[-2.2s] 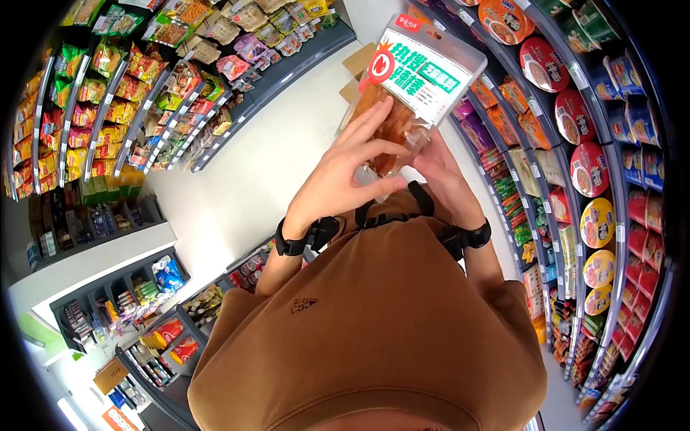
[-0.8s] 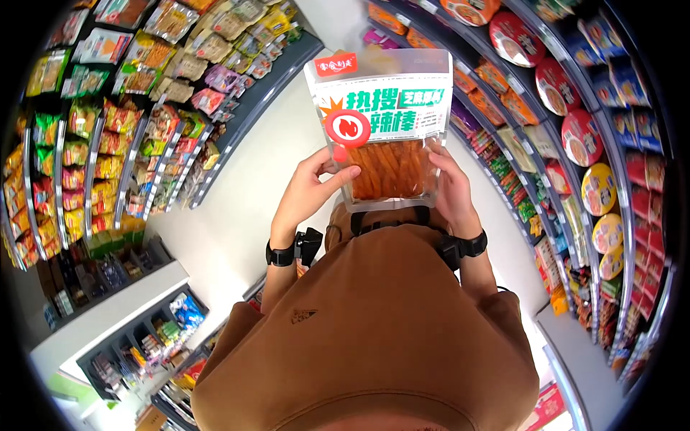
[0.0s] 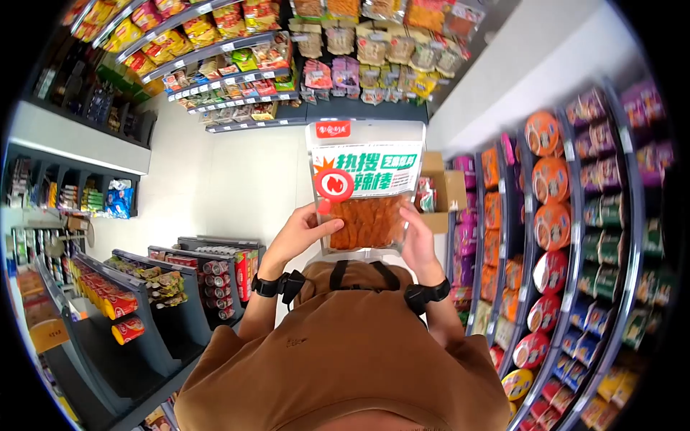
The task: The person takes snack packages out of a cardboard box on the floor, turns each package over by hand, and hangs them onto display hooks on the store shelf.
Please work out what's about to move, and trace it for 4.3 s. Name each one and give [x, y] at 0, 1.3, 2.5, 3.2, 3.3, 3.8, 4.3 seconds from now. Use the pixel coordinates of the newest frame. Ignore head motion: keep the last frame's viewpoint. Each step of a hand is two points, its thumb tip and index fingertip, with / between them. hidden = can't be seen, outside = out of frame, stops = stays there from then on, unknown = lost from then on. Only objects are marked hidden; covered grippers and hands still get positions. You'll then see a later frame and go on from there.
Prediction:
green-and-white spicy stick snack pack: [365, 189] [401, 28] outside outside outside outside outside
left hand: [340, 217]/[342, 206] [362, 21]/[368, 21] outside outside outside outside outside
right hand: [403, 207]/[394, 196] [415, 48]/[411, 42] outside outside stops

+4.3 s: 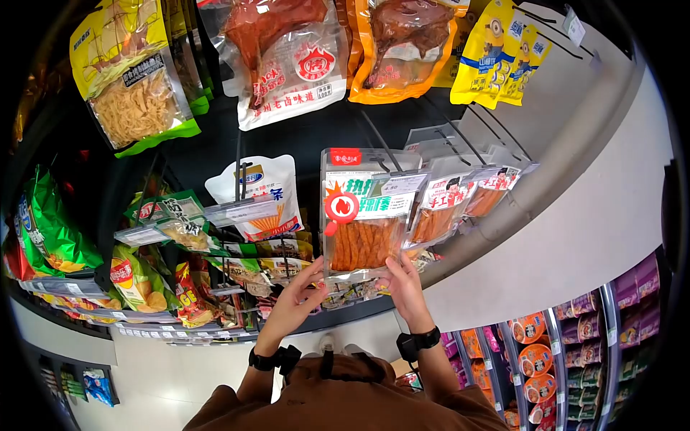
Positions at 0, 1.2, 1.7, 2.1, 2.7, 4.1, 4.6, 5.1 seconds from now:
green-and-white spicy stick snack pack: [368, 213] [346, 178] [346, 178] [346, 178] hidden hidden hidden hidden
left hand: [326, 290]/[321, 258] [406, 429]/[410, 420] outside outside outside [422, 393]/[420, 395] [412, 394]/[411, 396] [409, 395]/[407, 396]
right hand: [391, 257]/[386, 246] [416, 419]/[409, 417] outside outside outside [439, 399]/[437, 400] [426, 388]/[426, 385] [417, 384]/[418, 381]

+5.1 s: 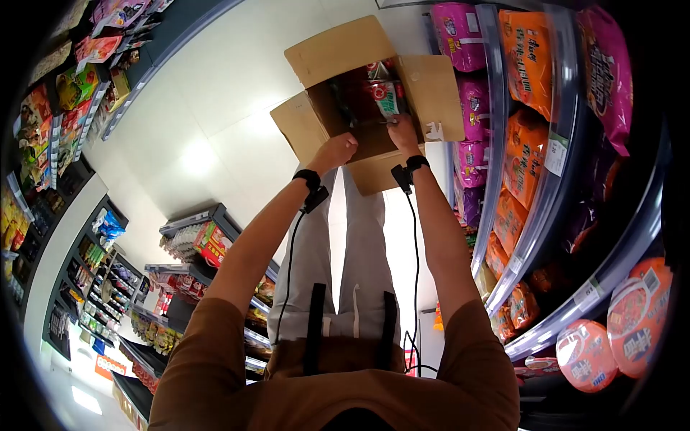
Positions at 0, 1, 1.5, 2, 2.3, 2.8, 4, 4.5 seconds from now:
green-and-white spicy stick snack pack: hidden [364, 124] [351, 194] [277, 354] [215, 409] [193, 421] outside outside
left hand: [353, 143]/[352, 143] [343, 146]/[344, 146] [338, 196]/[329, 155] [252, 334]/[251, 325] [196, 393]/[200, 385] [173, 426]/[169, 420] outside/[190, 428] outside
right hand: [387, 119]/[392, 112] [367, 149]/[365, 142] [376, 224]/[370, 214] [297, 377]/[290, 363] [234, 428]/[224, 422] [219, 426]/[195, 415] outside outside

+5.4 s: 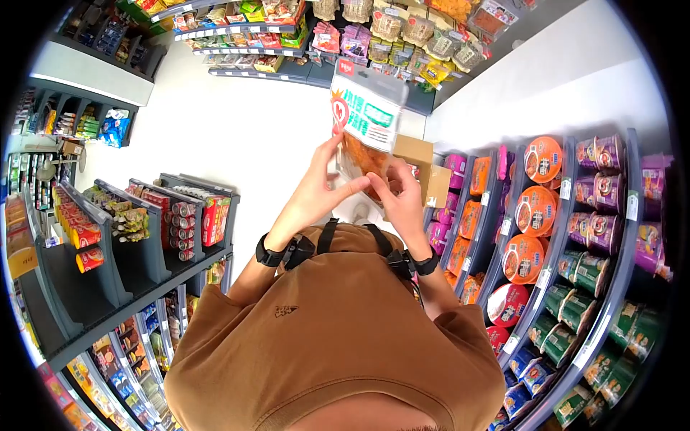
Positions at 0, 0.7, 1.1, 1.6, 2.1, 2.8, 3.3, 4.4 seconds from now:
green-and-white spicy stick snack pack: [364, 129] [233, 90] [229, 101] [232, 97] [249, 90] [250, 77] [270, 57] [313, 53]
left hand: [365, 181]/[344, 136] [228, 119]/[241, 98] [212, 124]/[225, 107] [218, 115]/[228, 106] [231, 107]/[245, 97] [239, 95]/[252, 87] [244, 107]/[255, 74] [273, 85]/[277, 83]
right hand: [371, 177]/[379, 156] [256, 142]/[247, 110] [274, 102]/[275, 91] [275, 110]/[276, 106] [293, 110]/[294, 101] [261, 128]/[266, 95] [285, 93]/[295, 77] [327, 88]/[338, 80]

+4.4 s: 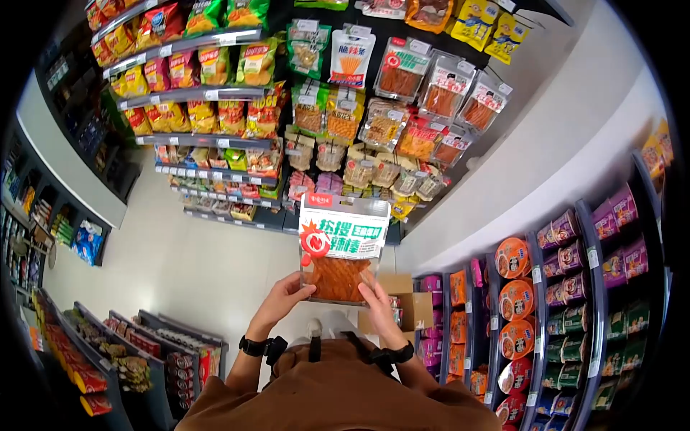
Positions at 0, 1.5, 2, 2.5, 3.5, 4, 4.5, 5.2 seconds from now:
green-and-white spicy stick snack pack: [342, 249] [391, 96] [398, 81] [402, 75] [399, 78] [399, 74] [398, 75] hidden
left hand: [313, 284]/[314, 281] [374, 110]/[373, 109] [377, 91]/[376, 92] [379, 87]/[378, 88] [378, 89]/[378, 89] [379, 85]/[380, 85] [379, 86]/[378, 85] [435, 91]/[440, 82]
right hand: [362, 283]/[362, 268] [402, 117]/[401, 112] [403, 104]/[404, 100] [407, 97]/[408, 94] [405, 98]/[406, 95] [405, 94]/[407, 91] [406, 98]/[409, 95] [405, 143]/[402, 136]

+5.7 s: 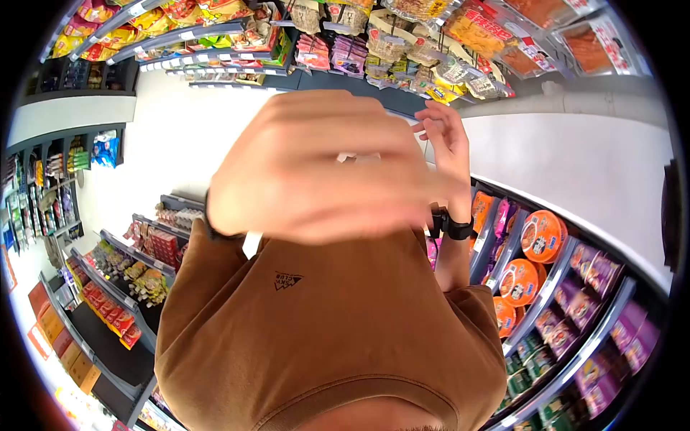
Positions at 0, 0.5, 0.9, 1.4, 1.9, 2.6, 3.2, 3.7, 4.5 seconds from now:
left hand: [427, 231]/[457, 227] [296, 287]/[288, 283] [323, 305]/[310, 307] [389, 300]/[373, 303] [414, 292]/[402, 286] [396, 213]/[391, 211] [402, 211]/[399, 214] [397, 219]/[395, 220] [387, 209]/[387, 211]
right hand: [430, 119]/[429, 102] [342, 231]/[340, 218] [335, 279]/[331, 267] [388, 300]/[386, 292] [405, 298]/[406, 293] [422, 256]/[420, 256] [432, 214]/[429, 214] [405, 215]/[405, 215] [396, 211]/[399, 210]

